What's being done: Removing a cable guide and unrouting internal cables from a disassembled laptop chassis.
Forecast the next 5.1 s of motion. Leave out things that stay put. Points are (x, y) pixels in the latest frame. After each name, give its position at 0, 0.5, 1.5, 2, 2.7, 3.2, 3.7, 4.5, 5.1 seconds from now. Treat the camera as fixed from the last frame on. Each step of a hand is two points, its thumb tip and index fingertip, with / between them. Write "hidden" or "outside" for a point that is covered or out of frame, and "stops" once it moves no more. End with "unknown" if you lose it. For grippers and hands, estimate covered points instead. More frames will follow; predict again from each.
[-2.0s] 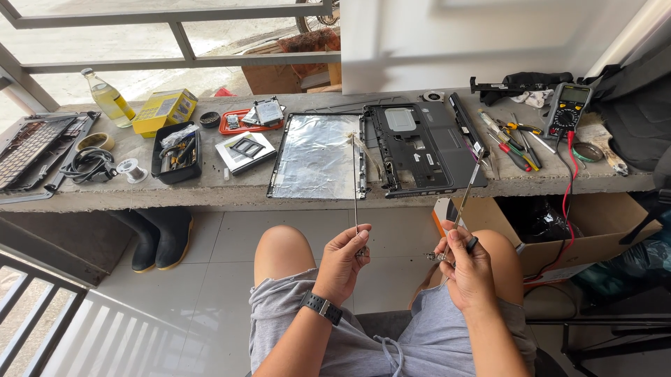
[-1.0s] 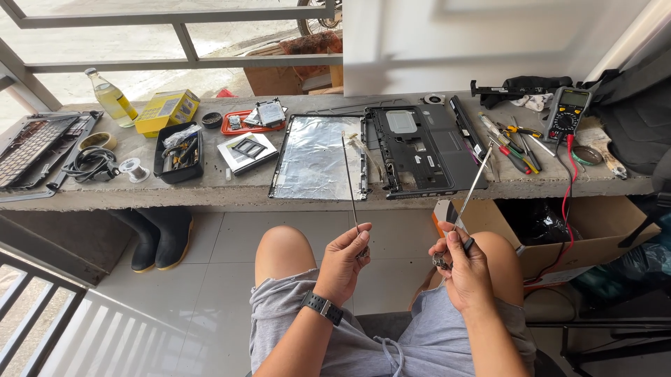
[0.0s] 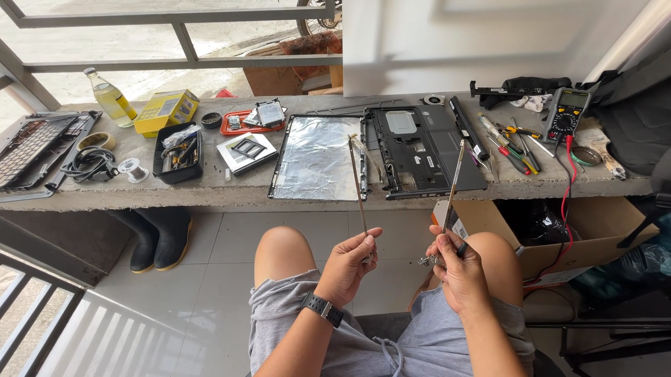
metal laptop hinge bracket: (359, 197) (363, 197) (350, 194) (343, 192) (321, 214) (335, 212) (332, 218) (344, 221) (353, 217)
metal laptop hinge bracket: (451, 199) (448, 199) (432, 199) (376, 211) (325, 215) (336, 217) (335, 218) (337, 227) (358, 215)
black-handled screwdriver: (460, 251) (459, 252) (447, 254) (415, 248) (375, 241) (381, 241) (375, 242) (381, 251) (393, 245)
left hand: (372, 239)/(382, 231) (375, 240)/(384, 232) (378, 241)/(385, 233) (353, 238)/(357, 228) (335, 253)/(337, 243) (346, 254)/(348, 248) (343, 258)/(345, 251) (352, 259)/(354, 253) (365, 255)/(368, 253)
right hand: (440, 237)/(431, 231) (436, 239)/(430, 233) (425, 239)/(417, 230) (361, 231)/(353, 226) (346, 242)/(346, 241) (354, 239)/(354, 235) (349, 239)/(348, 237) (359, 249)/(356, 248) (369, 242)/(366, 237)

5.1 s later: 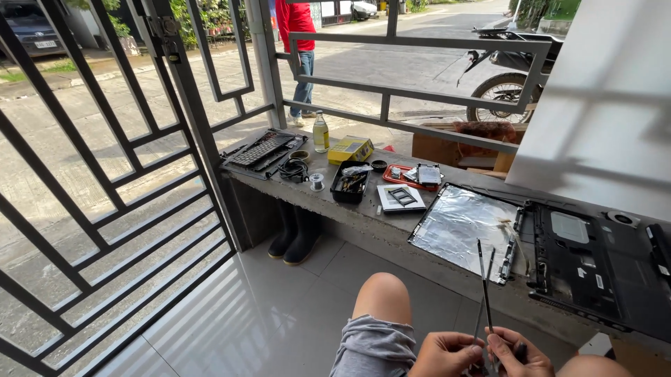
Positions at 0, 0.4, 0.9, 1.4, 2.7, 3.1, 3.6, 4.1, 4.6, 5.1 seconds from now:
metal laptop hinge bracket: (482, 301) (480, 300) (499, 285) (500, 303) (511, 295) (523, 294) (544, 302) (543, 298) (541, 296) (519, 293)
metal laptop hinge bracket: (488, 302) (552, 288) (575, 276) (512, 304) (520, 299) (530, 297) (554, 306) (551, 301) (549, 299) (538, 299)
black-handled screwdriver: (519, 354) (550, 340) (588, 337) (537, 346) (538, 349) (544, 349) (560, 352) stops
left hand: (483, 346)/(487, 346) (477, 337)/(484, 334) (492, 326)/(504, 324) (495, 332)/(509, 329) (506, 341)/(521, 336) (510, 343)/(526, 334) (521, 348)/(520, 333) (525, 354)/(528, 354) (522, 353)/(523, 348) (511, 342)/(514, 341)
right hand: (491, 336)/(487, 329) (555, 304)/(547, 305) (561, 306)/(563, 310) (508, 325)/(505, 322) (507, 326)/(504, 323) (512, 328)/(511, 321) (530, 329)/(534, 327) (532, 326)/(533, 323) stops

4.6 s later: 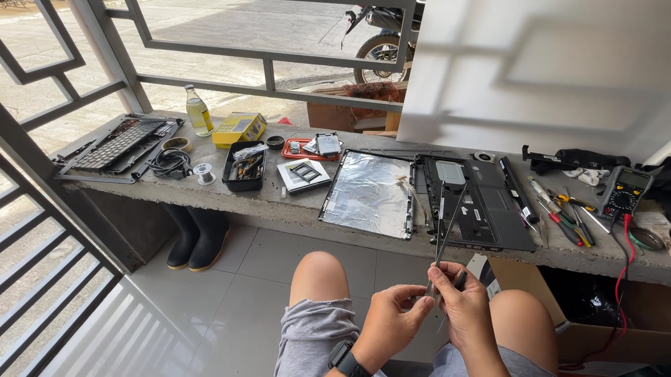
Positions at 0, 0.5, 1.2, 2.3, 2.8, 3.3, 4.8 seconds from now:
metal laptop hinge bracket: (437, 243) (421, 245) (456, 227) (351, 226) (300, 249) (290, 261) (336, 236)
metal laptop hinge bracket: (443, 243) (435, 246) (459, 228) (354, 226) (301, 250) (291, 262) (338, 237)
black-handled screwdriver: (458, 282) (457, 286) (477, 266) (386, 271) (321, 289) (307, 298) (367, 278)
left hand: (431, 300)/(431, 293) (421, 292)/(423, 289) (451, 284)/(448, 283) (350, 235)/(355, 236) (305, 258)/(298, 262) (295, 264)/(281, 268) (329, 217)/(323, 225)
right hand: (433, 269)/(435, 267) (433, 269)/(432, 271) (454, 252)/(453, 255) (370, 268)/(356, 273) (307, 283)/(301, 294) (292, 289)/(286, 290) (349, 268)/(345, 269)

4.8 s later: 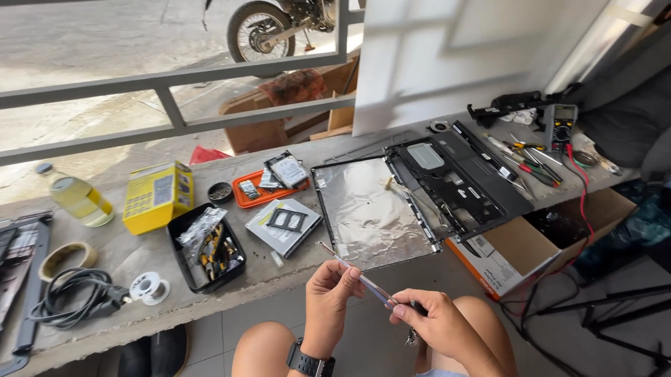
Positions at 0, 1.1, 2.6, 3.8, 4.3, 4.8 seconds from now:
metal laptop hinge bracket: (367, 283) (396, 299) (388, 281) (404, 234) (446, 232) (460, 235)
metal laptop hinge bracket: (370, 283) (400, 298) (392, 279) (412, 232) (456, 229) (471, 234)
black-handled screwdriver: (418, 309) (439, 329) (434, 318) (442, 270) (486, 279) (498, 281)
left hand: (357, 269)/(353, 280) (392, 282)/(387, 291) (396, 284)/(396, 289) (355, 272)/(355, 264) (377, 267)/(367, 243) (379, 266)/(375, 249)
right hand: (394, 307)/(387, 310) (415, 323)/(403, 326) (411, 311)/(404, 317) (424, 262)/(418, 264) (465, 266)/(459, 267) (478, 268)/(472, 272)

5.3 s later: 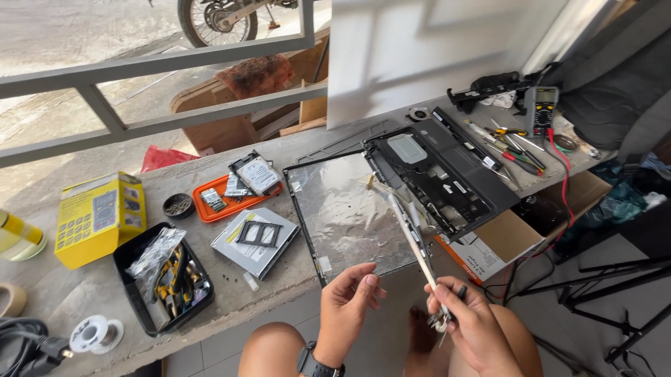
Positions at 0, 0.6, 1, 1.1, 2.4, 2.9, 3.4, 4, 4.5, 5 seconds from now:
metal laptop hinge bracket: (416, 249) (372, 279) (366, 283) (364, 284) (502, 150) (487, 149) (484, 145) (491, 142) stops
metal laptop hinge bracket: (421, 248) (374, 279) (368, 284) (365, 284) (508, 149) (492, 147) (489, 143) (494, 140) stops
black-handled screwdriver: (459, 297) (424, 316) (416, 318) (416, 313) (539, 197) (508, 163) (507, 163) (487, 186) (424, 248) (421, 280)
left hand: (373, 278)/(377, 268) (369, 278)/(372, 259) (365, 277)/(371, 273) (360, 275)/(366, 275) (354, 288)/(359, 280) unknown
right hand: (439, 288)/(430, 289) (401, 311)/(390, 320) (393, 315)/(383, 323) (394, 310)/(383, 315) (519, 186)/(509, 187) (506, 159)/(504, 163) (501, 160)/(502, 159) (472, 184)/(460, 180) (404, 245)/(394, 248) (401, 268)/(395, 259)

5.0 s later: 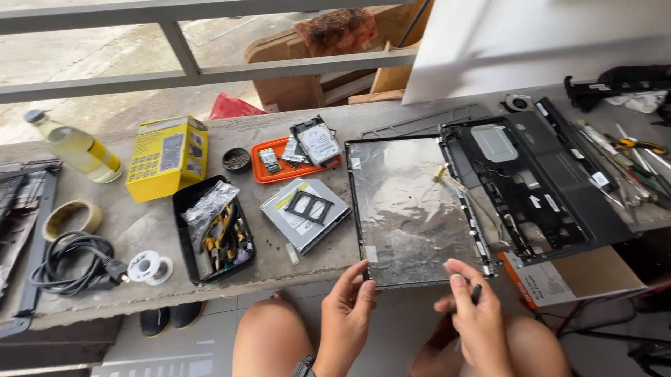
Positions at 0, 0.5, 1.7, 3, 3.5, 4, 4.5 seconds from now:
black-handled screwdriver: (475, 296) (467, 296) (463, 302) (577, 300) (545, 292) (582, 268) hidden
foil-lined laptop screen lid: (414, 212) (406, 213) (399, 224) (412, 225) (419, 223) (422, 224) (402, 298)
black laptop base chassis: (533, 186) (533, 186) (533, 186) (536, 194) (561, 179) (556, 150) (417, 223)
left hand: (371, 285)/(368, 265) (364, 286)/(351, 256) (358, 300)/(346, 276) (370, 287)/(364, 276) (387, 286)/(387, 275) (390, 286)/(392, 277) (395, 297)/(402, 283)
right hand: (454, 277)/(448, 265) (441, 282)/(439, 276) (439, 291)/(436, 284) (560, 272)/(558, 272) (559, 244)/(577, 243) (554, 247)/(555, 244) (474, 291)/(445, 274)

